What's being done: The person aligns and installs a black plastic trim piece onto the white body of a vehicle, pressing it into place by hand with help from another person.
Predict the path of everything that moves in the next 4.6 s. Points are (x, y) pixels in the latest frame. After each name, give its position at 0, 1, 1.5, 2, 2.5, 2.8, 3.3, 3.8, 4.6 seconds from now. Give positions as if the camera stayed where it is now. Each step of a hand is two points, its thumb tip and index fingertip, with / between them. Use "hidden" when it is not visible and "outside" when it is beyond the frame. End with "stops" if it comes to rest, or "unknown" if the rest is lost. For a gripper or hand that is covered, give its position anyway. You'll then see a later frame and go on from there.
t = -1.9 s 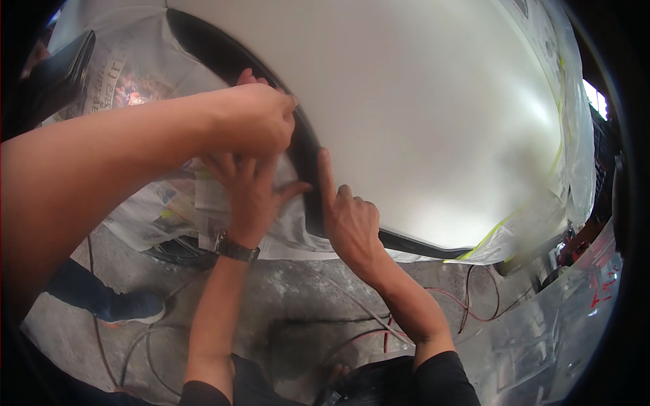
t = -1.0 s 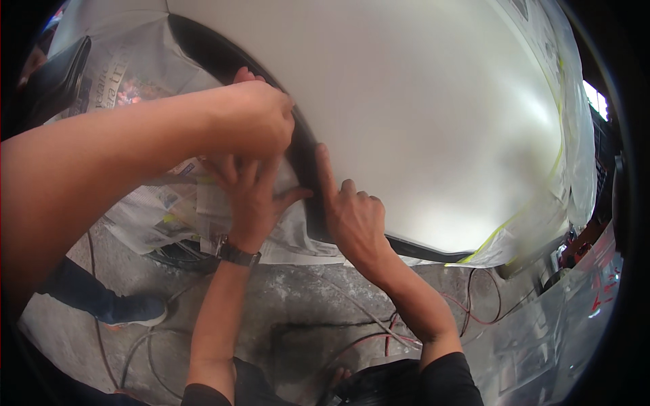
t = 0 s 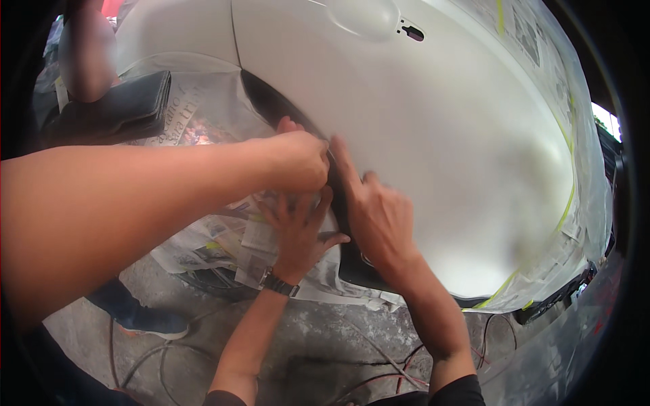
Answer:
black plastic trim piece: (340, 208) (348, 252) (348, 250) (349, 255) (344, 170) (341, 181) (340, 181) (342, 185) (346, 193)
left hand: (344, 237)/(327, 189) (344, 238)/(329, 190) (345, 238)/(330, 196) (338, 235)/(331, 202) (342, 234)/(334, 202) (333, 228)/(329, 211) (336, 231)/(330, 206) (337, 230)/(328, 203) (348, 240)/(338, 188)
right hand: (351, 192)/(338, 137) (246, 103)/(237, 63) (244, 107)/(241, 62) (264, 132)/(264, 77) (228, 117)/(242, 64) (231, 138)/(255, 81) (235, 133)/(259, 78) (262, 152)/(269, 93) (394, 187)/(347, 154)

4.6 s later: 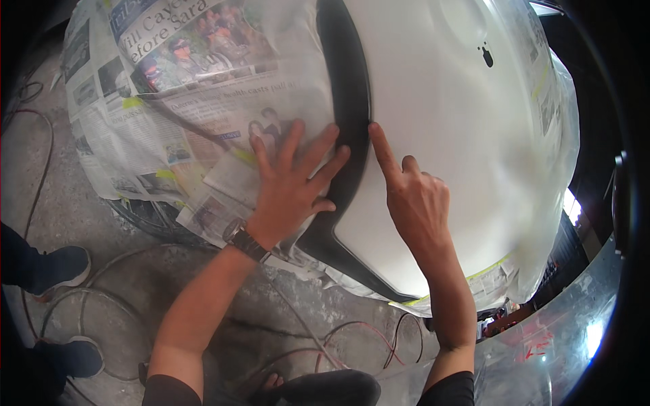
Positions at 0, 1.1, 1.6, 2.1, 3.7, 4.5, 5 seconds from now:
black plastic trim piece: (351, 162) (340, 181) (338, 184) (340, 184) (333, 191) (350, 174) (346, 180)
left hand: (329, 211)/(346, 154) (328, 208)/(341, 150) (322, 207)/(342, 149) (328, 202)/(334, 147) (322, 204)/(330, 142) (336, 211)/(350, 150) (335, 210)/(343, 150)
right hand: (401, 175)/(377, 125) (353, 249)/(347, 213) (341, 256)/(338, 224) (346, 240)/(355, 199) (464, 385)/(488, 367) (359, 341)/(365, 317) (357, 335)/(363, 311)

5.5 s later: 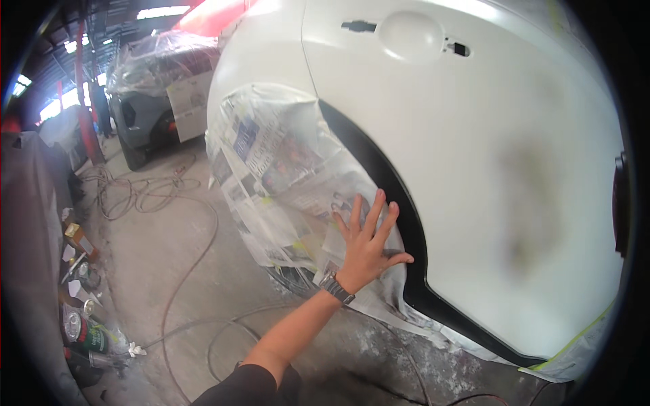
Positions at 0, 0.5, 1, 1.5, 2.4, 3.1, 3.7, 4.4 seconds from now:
black plastic trim piece: (413, 242) (412, 247) (414, 246) (409, 244) (416, 277) (418, 284) (413, 280) (410, 277)
left hand: (411, 261)/(397, 204) (406, 260)/(391, 204) (408, 261)/(394, 204) (406, 259)/(390, 203) (397, 243)/(389, 197) stops

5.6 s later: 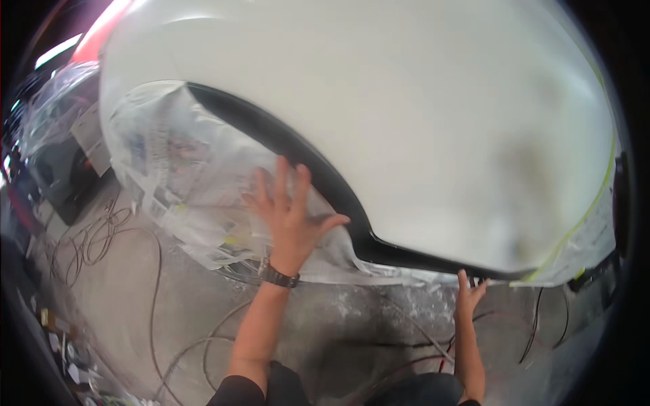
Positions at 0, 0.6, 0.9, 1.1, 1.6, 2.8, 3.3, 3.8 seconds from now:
black plastic trim piece: (355, 218) (375, 184) (391, 181) (394, 183) (396, 185) (367, 199) (364, 220) (353, 222)
left hand: (346, 220)/(301, 165) (352, 221)/(319, 166) (355, 223)/(321, 165) (355, 222)/(321, 163) (354, 223)/(321, 163) (348, 221)/(313, 166) (347, 220)/(309, 166) (346, 220)/(291, 169)
right hand: (462, 273)/(487, 276) (472, 266)/(495, 270) (478, 268)/(499, 271) (477, 267)/(497, 271) (477, 268)/(492, 269) (468, 269)/(490, 271) (466, 270)/(488, 277) (480, 270)/(475, 271)

